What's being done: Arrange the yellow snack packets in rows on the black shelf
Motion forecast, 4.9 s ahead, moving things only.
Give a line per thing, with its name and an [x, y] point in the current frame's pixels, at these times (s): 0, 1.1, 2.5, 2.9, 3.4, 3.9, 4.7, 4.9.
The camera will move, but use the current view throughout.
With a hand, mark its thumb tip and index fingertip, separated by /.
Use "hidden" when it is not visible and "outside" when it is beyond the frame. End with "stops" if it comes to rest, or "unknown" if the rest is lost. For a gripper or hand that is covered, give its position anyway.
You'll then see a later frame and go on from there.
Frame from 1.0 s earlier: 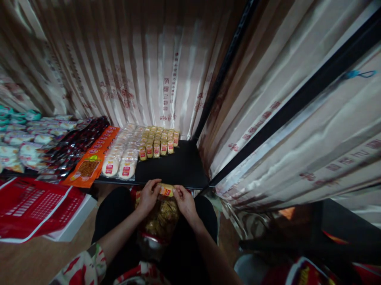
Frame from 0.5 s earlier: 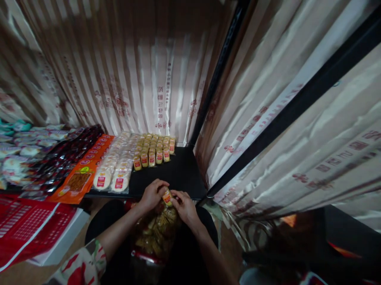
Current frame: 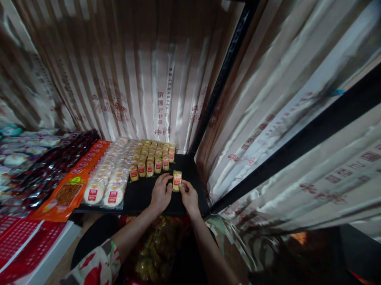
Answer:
yellow snack packet with red label: [177, 181] [172, 160] stops
left hand: [169, 184]/[174, 178] [175, 167]/[176, 163] [174, 165]/[174, 162] [171, 182]/[175, 179] [147, 241]/[154, 236] [135, 267]/[140, 263] [135, 278]/[138, 263] [136, 271]/[139, 260]
right hand: [180, 184]/[179, 181] [175, 163]/[175, 162] [175, 159]/[175, 155] [177, 175]/[175, 169] [156, 230]/[149, 224] [141, 273]/[141, 265] [140, 283]/[139, 266] [147, 265]/[141, 260]

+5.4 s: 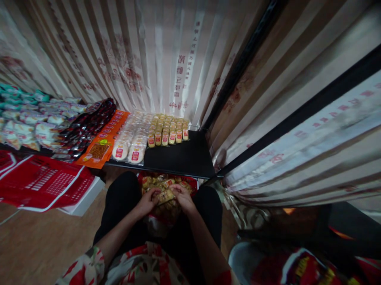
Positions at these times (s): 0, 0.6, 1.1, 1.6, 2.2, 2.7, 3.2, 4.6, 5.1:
yellow snack packet with red label: [165, 196] [174, 182] [176, 172] [181, 165] [191, 146] [187, 136] stops
left hand: [159, 197]/[162, 192] [168, 189]/[170, 179] [171, 173]/[174, 174] [177, 166]/[179, 167] [187, 155]/[189, 149] [188, 146]/[188, 140] [186, 145]/[186, 140] [159, 193]/[163, 190] unknown
right hand: [170, 189]/[169, 189] [181, 174]/[180, 174] [186, 165]/[183, 167] [184, 165]/[180, 165] [193, 146]/[191, 144] [190, 138]/[190, 134] [188, 138]/[187, 135] [169, 191]/[165, 187] [168, 189]/[165, 184]

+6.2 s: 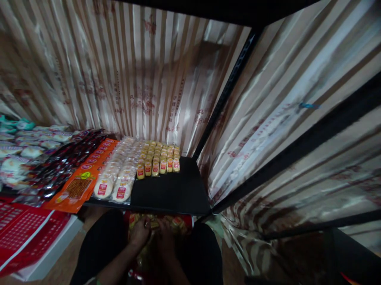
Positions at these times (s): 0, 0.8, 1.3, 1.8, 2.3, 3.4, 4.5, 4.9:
yellow snack packet with red label: [153, 226] [156, 227] [162, 221] [181, 195] [190, 168] [181, 153] stops
left hand: [147, 222]/[149, 221] [156, 224]/[158, 214] [161, 217]/[165, 207] [171, 195]/[173, 187] [178, 181]/[182, 173] [180, 179]/[181, 171] [178, 181]/[182, 174] [171, 195]/[178, 191]
right hand: [159, 232]/[156, 221] [157, 237]/[156, 233] [165, 228]/[163, 219] [183, 201]/[182, 196] [192, 172]/[191, 170] [183, 155]/[182, 156] [189, 163]/[187, 159] [183, 198]/[181, 194]

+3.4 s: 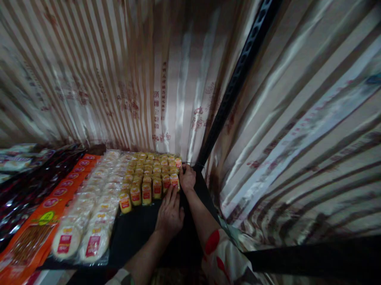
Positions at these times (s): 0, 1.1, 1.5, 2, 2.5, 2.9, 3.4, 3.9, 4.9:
left hand: [180, 207]/[180, 194] [177, 211]/[181, 199] [165, 247]/[177, 238] outside outside outside outside outside outside
right hand: [181, 168]/[181, 167] [191, 182]/[188, 175] [185, 255]/[182, 241] outside outside outside outside outside outside

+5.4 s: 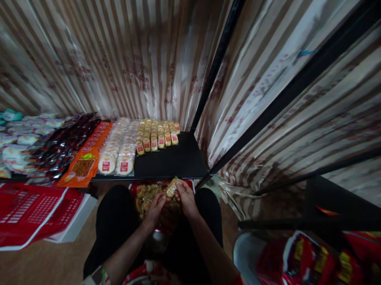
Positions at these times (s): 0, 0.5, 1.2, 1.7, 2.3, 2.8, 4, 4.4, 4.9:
yellow snack packet with red label: [173, 188] [165, 188] [166, 189] [170, 187] [178, 166] [186, 146] [179, 131] stops
left hand: [164, 195]/[166, 194] [160, 192]/[158, 192] [161, 196]/[156, 196] [171, 194]/[167, 191] [175, 174]/[172, 169] [179, 156]/[181, 149] [179, 151]/[180, 147] stops
right hand: [176, 181]/[175, 181] [170, 188]/[169, 179] [169, 189]/[170, 182] [172, 188]/[170, 181] [179, 169]/[181, 165] [187, 148]/[188, 147] [180, 134]/[181, 133] [180, 133]/[181, 135] [188, 136]/[187, 135]

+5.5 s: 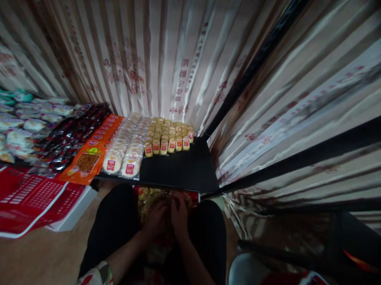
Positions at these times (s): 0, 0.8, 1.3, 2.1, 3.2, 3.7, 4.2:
yellow snack packet with red label: hidden hidden hidden [161, 218] [181, 199] [187, 184] [202, 150]
left hand: [164, 211]/[171, 205] [154, 222]/[159, 216] [154, 219]/[159, 220] [161, 204]/[160, 203] [178, 200]/[175, 200] [185, 188]/[181, 187] [196, 159]/[198, 153]
right hand: [175, 200]/[173, 196] [177, 208]/[176, 198] [181, 204]/[177, 203] [171, 229]/[163, 230] [185, 196]/[188, 189] [188, 189]/[188, 183] [201, 154]/[201, 151]

